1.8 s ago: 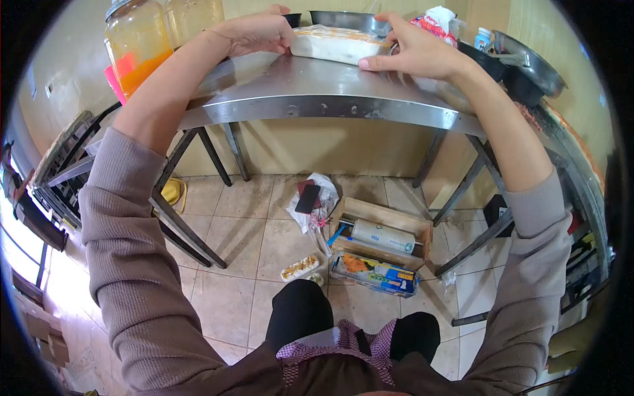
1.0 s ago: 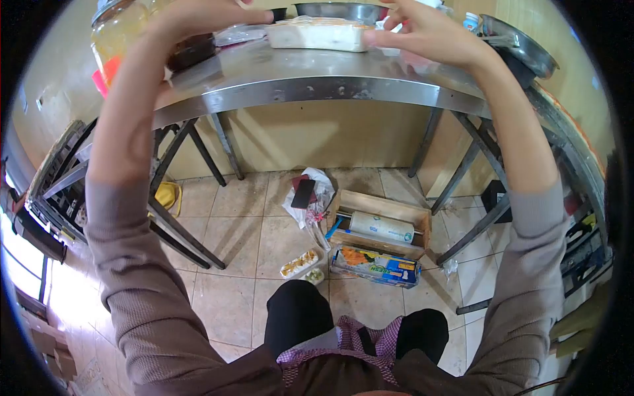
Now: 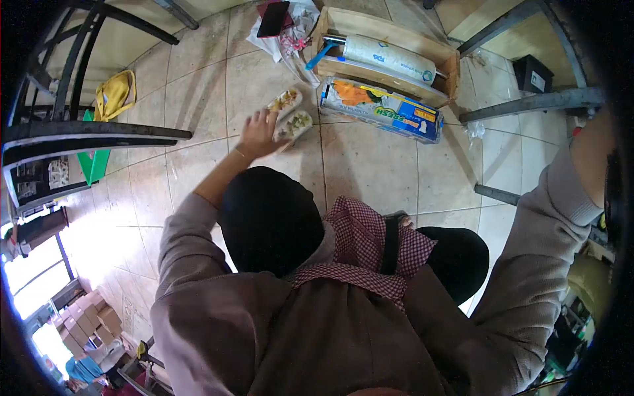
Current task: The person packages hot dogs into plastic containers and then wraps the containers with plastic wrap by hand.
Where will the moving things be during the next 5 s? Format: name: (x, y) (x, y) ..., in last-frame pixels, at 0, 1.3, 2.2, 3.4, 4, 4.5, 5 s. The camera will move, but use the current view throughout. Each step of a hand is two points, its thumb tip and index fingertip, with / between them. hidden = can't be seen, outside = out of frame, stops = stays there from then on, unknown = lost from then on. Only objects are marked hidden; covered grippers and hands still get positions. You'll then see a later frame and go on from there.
wrapped container with green topping: (291, 129) (362, 102) (370, 98) (370, 98) (370, 98) (370, 98) hidden
wrapped container with golden-brown topping: (281, 104) (281, 104) (282, 102) (436, 125) (472, 122) (472, 122) hidden
left hand: (286, 137)/(275, 111) (343, 112)/(353, 84) (282, 121)/(275, 99) (415, 115)/(436, 116) (405, 148)/(440, 134) (299, 216)/(323, 198) (228, 288)/(252, 279)

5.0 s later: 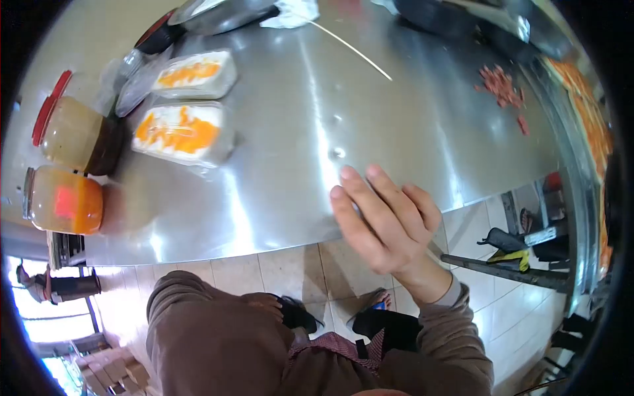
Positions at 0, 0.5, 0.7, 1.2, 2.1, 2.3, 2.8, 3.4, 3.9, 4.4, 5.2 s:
clear plastic lid: hidden hidden hidden hidden hidden hidden (136, 62) (115, 49) hidden hidden (58, 68)
left hand: (270, 330)/(280, 327) (287, 363)/(285, 354) (305, 381)/(301, 373) (80, 79)/(89, 81) (156, 66)/(154, 70) (152, 65)/(153, 67) (146, 64)/(145, 65) (113, 58)/(110, 55) unknown
right hand: (342, 197)/(335, 199) (355, 216)/(337, 184) (349, 243)/(330, 183) (348, 230)/(339, 184) (352, 221)/(342, 184) (346, 225)/(343, 184) (350, 228)/(342, 181) (344, 242)/(333, 185) unknown

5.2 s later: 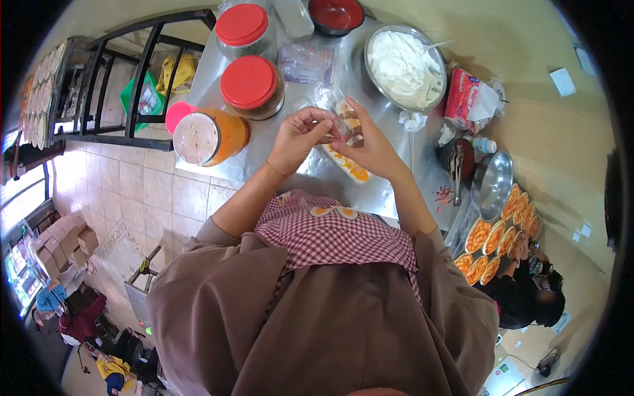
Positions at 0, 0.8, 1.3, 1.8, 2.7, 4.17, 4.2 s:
plastic container of white cream with orange topping: (348, 163) (340, 153) (347, 158) stops
clear plastic lid: (338, 115) (339, 150) (349, 156) stops
left hand: (327, 122)/(333, 117) (325, 138)/(327, 131) (329, 143)/(332, 131) (343, 158)/(347, 133) (347, 170)/(359, 151) stops
right hand: (333, 147)/(347, 100) (340, 170)/(351, 138) (354, 185)/(381, 159) (370, 178)/(373, 175) (371, 173)/(368, 172) stops

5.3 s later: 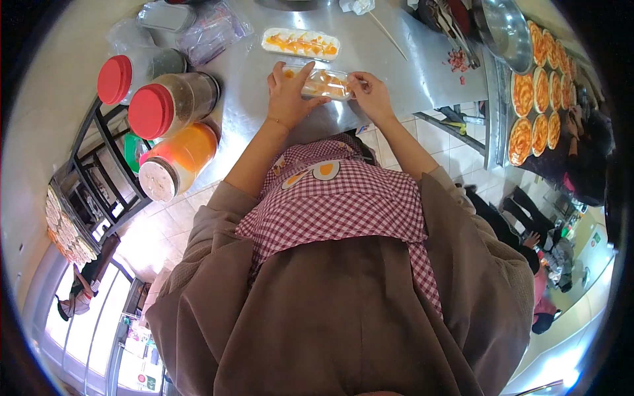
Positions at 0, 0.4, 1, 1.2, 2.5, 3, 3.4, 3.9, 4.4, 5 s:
left hand: (325, 100)/(313, 63) (296, 98)/(305, 63) (299, 98)/(305, 65) (299, 101)/(305, 70) (302, 95)/(310, 62) (301, 97)/(307, 65) (304, 99)/(306, 66) (301, 102)/(306, 71) (303, 97)/(308, 66) (287, 54)/(280, 67)
right hand: (349, 79)/(349, 78) (339, 104)/(347, 72) (340, 105)/(348, 78) (341, 108)/(348, 81) (342, 105)/(351, 73) (342, 106)/(348, 74) (343, 107)/(348, 74) (341, 111)/(346, 78) (342, 107)/(346, 74) (342, 105)/(345, 73)

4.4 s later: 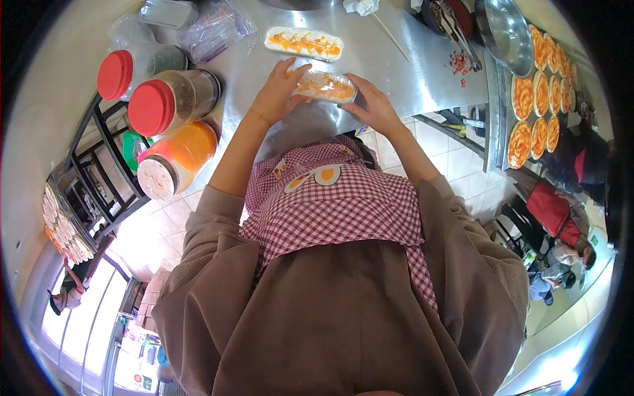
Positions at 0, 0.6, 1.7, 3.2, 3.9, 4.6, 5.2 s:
clear plastic lid: (322, 84) (320, 82) (322, 84) (316, 85) (306, 86) (274, 123) (274, 116)
left hand: (305, 97)/(311, 66) (290, 53)/(283, 66) (305, 67)/(299, 65) (294, 92)/(301, 65) (299, 91)/(294, 61) (192, 6)/(178, 1) (185, 19)/(185, 17)
right hand: (345, 107)/(349, 75) (344, 106)/(348, 73) (351, 86)/(353, 83) (338, 106)/(342, 75) (332, 108)/(330, 78) (298, 146)/(303, 114) (286, 144)/(304, 122)

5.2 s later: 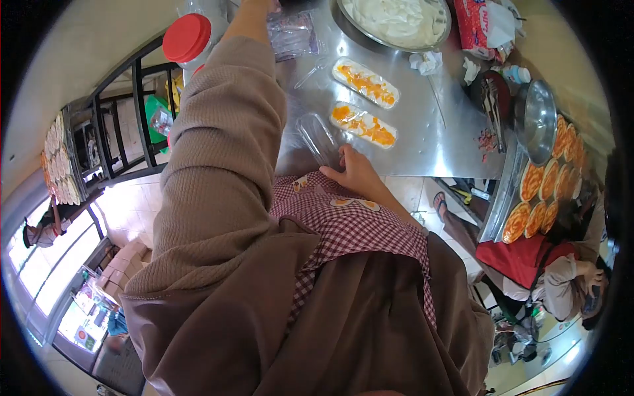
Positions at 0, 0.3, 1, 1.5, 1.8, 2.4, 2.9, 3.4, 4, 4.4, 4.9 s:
plastic container of white cream with orange topping: (364, 126) (364, 126) (364, 126) (364, 126) (364, 126) (364, 126) (362, 125) (370, 128) (370, 127) (368, 129) (387, 126)
clear plastic lid: (320, 141) (315, 139) (313, 131) (326, 140) (352, 171) stops
clear plastic lid: hidden hidden outside (298, 9) (390, 60) (363, 130) (363, 125) (372, 128) (372, 127) (371, 128) (391, 127)
left hand: (263, 12)/(262, 10) (272, 9)/(270, 8) outside outside (379, 28)/(379, 31) (328, 100)/(330, 100) (336, 102)/(334, 99) (369, 126)/(368, 108) (373, 126)/(369, 107) (364, 135)/(360, 96) (358, 125)/(364, 79)
right hand: (323, 171)/(343, 155) (318, 169)/(336, 153) (313, 166)/(333, 144) (339, 177)/(344, 141) (415, 129)/(473, 97) (379, 154)/(393, 128) (377, 151)/(392, 125) (393, 140)/(400, 129) (396, 131)/(394, 129) (379, 157)/(400, 123) (402, 160)/(427, 125)

